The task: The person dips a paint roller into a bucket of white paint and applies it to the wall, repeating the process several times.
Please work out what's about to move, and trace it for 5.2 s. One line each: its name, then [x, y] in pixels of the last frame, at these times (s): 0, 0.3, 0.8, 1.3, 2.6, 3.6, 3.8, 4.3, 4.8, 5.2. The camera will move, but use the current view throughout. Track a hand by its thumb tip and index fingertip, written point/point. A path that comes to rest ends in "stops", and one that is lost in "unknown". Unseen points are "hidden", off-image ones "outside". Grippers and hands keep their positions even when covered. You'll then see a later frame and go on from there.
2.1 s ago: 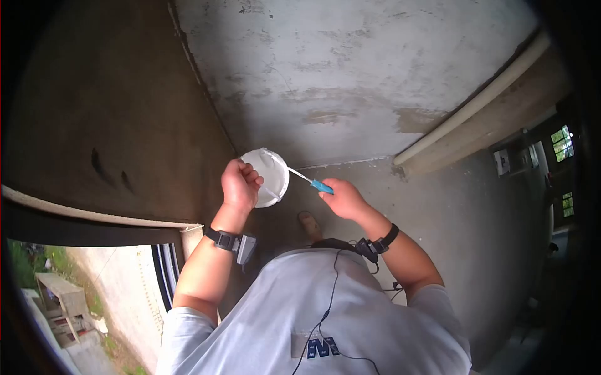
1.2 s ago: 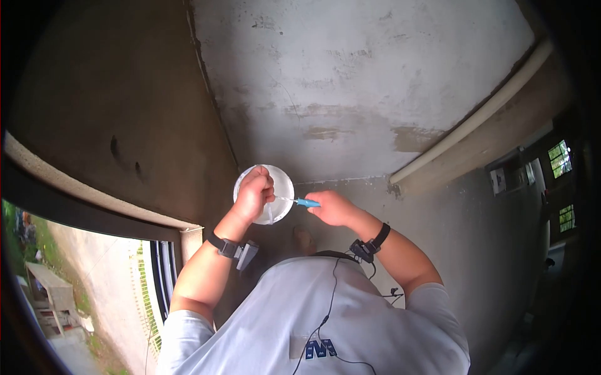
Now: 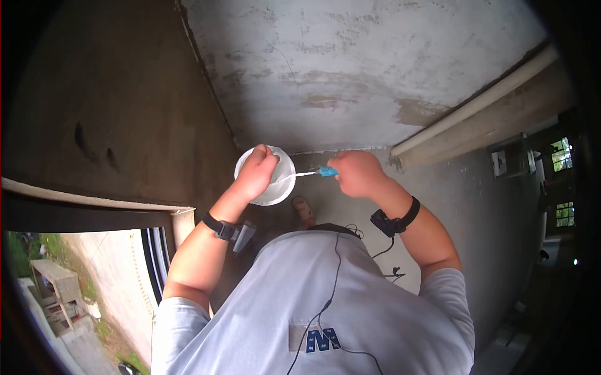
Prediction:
left hand: [275, 157]/[270, 162] [273, 153]/[269, 158] [262, 147]/[263, 150] [259, 145]/[259, 149] [261, 143]/[262, 149] [262, 143]/[266, 149] [261, 143]/[264, 149] [256, 141]/[261, 148] [258, 141]/[261, 149] [261, 143]/[263, 150]
right hand: [344, 176]/[339, 172] [340, 184]/[338, 180] [321, 186]/[329, 188] [323, 186]/[327, 197] [314, 188]/[315, 194] [324, 192]/[326, 199] [322, 191]/[325, 199] [329, 191]/[332, 198] stops

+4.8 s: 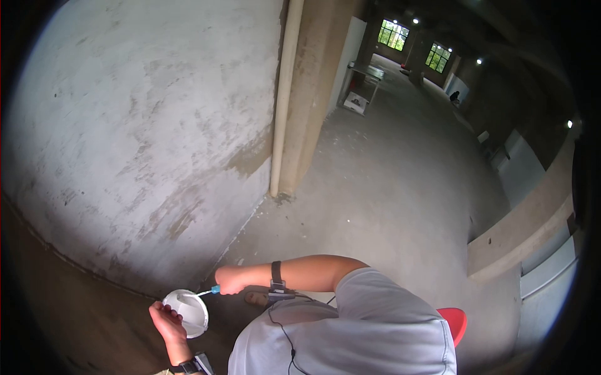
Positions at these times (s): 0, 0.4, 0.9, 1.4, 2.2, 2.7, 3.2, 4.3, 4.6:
small white paint bucket: [187, 313] [190, 312] [189, 311] [187, 313] [189, 313] [187, 311] [187, 313] [174, 314] [172, 312]
paint roller with blue handle: [204, 292] [206, 292] [203, 293] [205, 297] [204, 298] [202, 297] [204, 297] [195, 295] [192, 298]
right hand: [228, 290]/[232, 292] [229, 289]/[233, 292] [225, 291]/[227, 289] [225, 298]/[232, 300] [218, 298]/[230, 302] [218, 297]/[229, 301] [223, 295]/[233, 299] [217, 297]/[223, 293] [211, 297]/[213, 292]

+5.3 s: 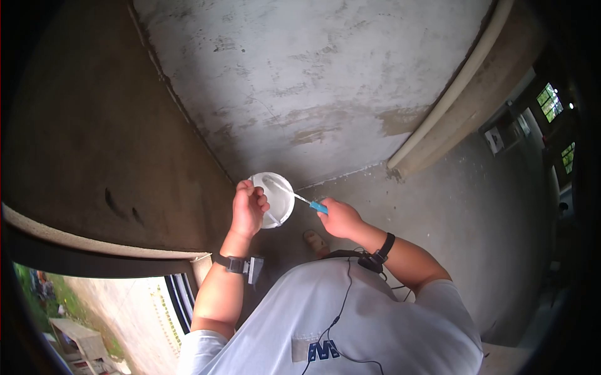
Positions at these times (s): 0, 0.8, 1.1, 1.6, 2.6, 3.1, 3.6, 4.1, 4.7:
paint roller with blue handle: [300, 198] [300, 204] [301, 198] [301, 214] [299, 212] [298, 213] [300, 208] [301, 203] [296, 202]
left hand: [251, 186]/[252, 186] [250, 188]/[249, 185] [252, 188]/[251, 185] [259, 190]/[257, 189] [264, 191]/[263, 190] [264, 192]/[264, 190] [261, 192]/[261, 188] [250, 192]/[252, 185] [249, 193]/[252, 184]
right hand: [321, 213]/[326, 209] [321, 218]/[325, 213] [320, 213]/[326, 211] [319, 221]/[327, 228] [313, 217]/[320, 226] [304, 216]/[310, 225] [315, 218]/[321, 226] [321, 218]/[325, 215] [314, 214]/[317, 208]

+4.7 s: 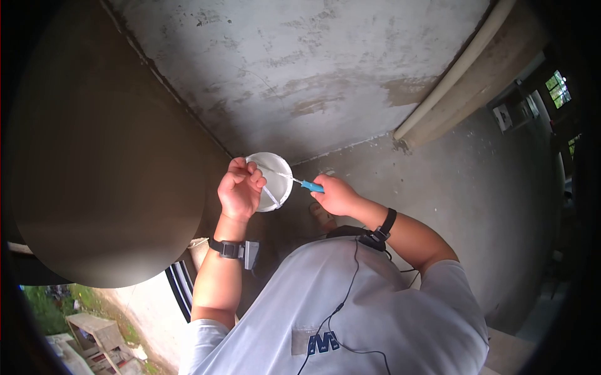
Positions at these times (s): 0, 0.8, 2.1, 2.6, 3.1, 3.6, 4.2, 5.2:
small white paint bucket: [269, 181] [267, 181] [262, 182] [254, 178] [251, 187] [248, 182] [229, 185] [235, 180]
paint roller with blue handle: [295, 180] [291, 184] [295, 175] [298, 174] [290, 164] [272, 135] [248, 116] [249, 116]
left hand: [241, 175]/[244, 165] [242, 175]/[247, 165] [236, 172]/[239, 167] [227, 168]/[230, 166] [236, 168]/[237, 166] [238, 168]/[237, 171] [234, 170]/[235, 172] [231, 171]/[233, 172]
right hand: [314, 192]/[317, 186] [309, 194]/[313, 189] [318, 188]/[322, 189] [334, 188]/[338, 191] [325, 183]/[324, 189] [304, 155]/[304, 156] [272, 132]/[277, 133] [270, 135]/[275, 134]

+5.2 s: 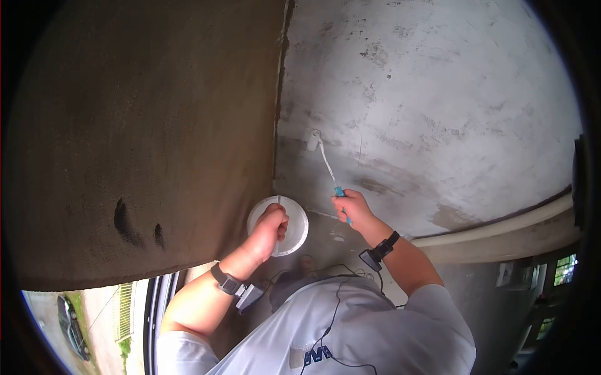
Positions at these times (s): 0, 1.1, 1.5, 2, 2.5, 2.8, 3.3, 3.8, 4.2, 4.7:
paint roller with blue handle: [329, 167] [301, 163] [351, 182] [308, 173] [316, 173] [347, 185] [333, 158] [302, 146] [344, 161] [296, 134]
right hand: [334, 199]/[338, 201] [310, 189]/[315, 193] [358, 212]/[362, 217] [315, 196]/[318, 201] [326, 200]/[330, 204] [354, 213]/[357, 217] [341, 191]/[346, 198] [309, 179]/[313, 187] [348, 198]/[352, 203] [301, 171]/[308, 176]

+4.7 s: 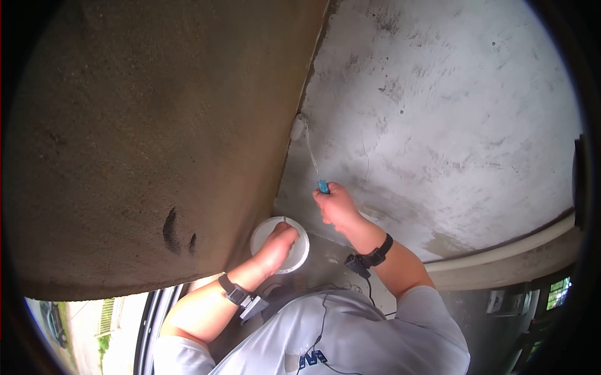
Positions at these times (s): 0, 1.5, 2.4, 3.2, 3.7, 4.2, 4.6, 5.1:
small white paint bucket: [281, 245] [280, 245] [279, 245] [279, 247] [277, 246] [276, 249] [274, 252] [271, 258]
paint roller with blue handle: [312, 157] [305, 171] [327, 192] [316, 170] [332, 191] [326, 160] [330, 152] [337, 131]
right hand: [314, 192]/[319, 197] [310, 202]/[314, 207] [326, 220]/[329, 227] [311, 200]/[311, 207] [331, 220]/[333, 228] [334, 204]/[331, 208] [347, 189]/[341, 185] [359, 150]/[357, 141]

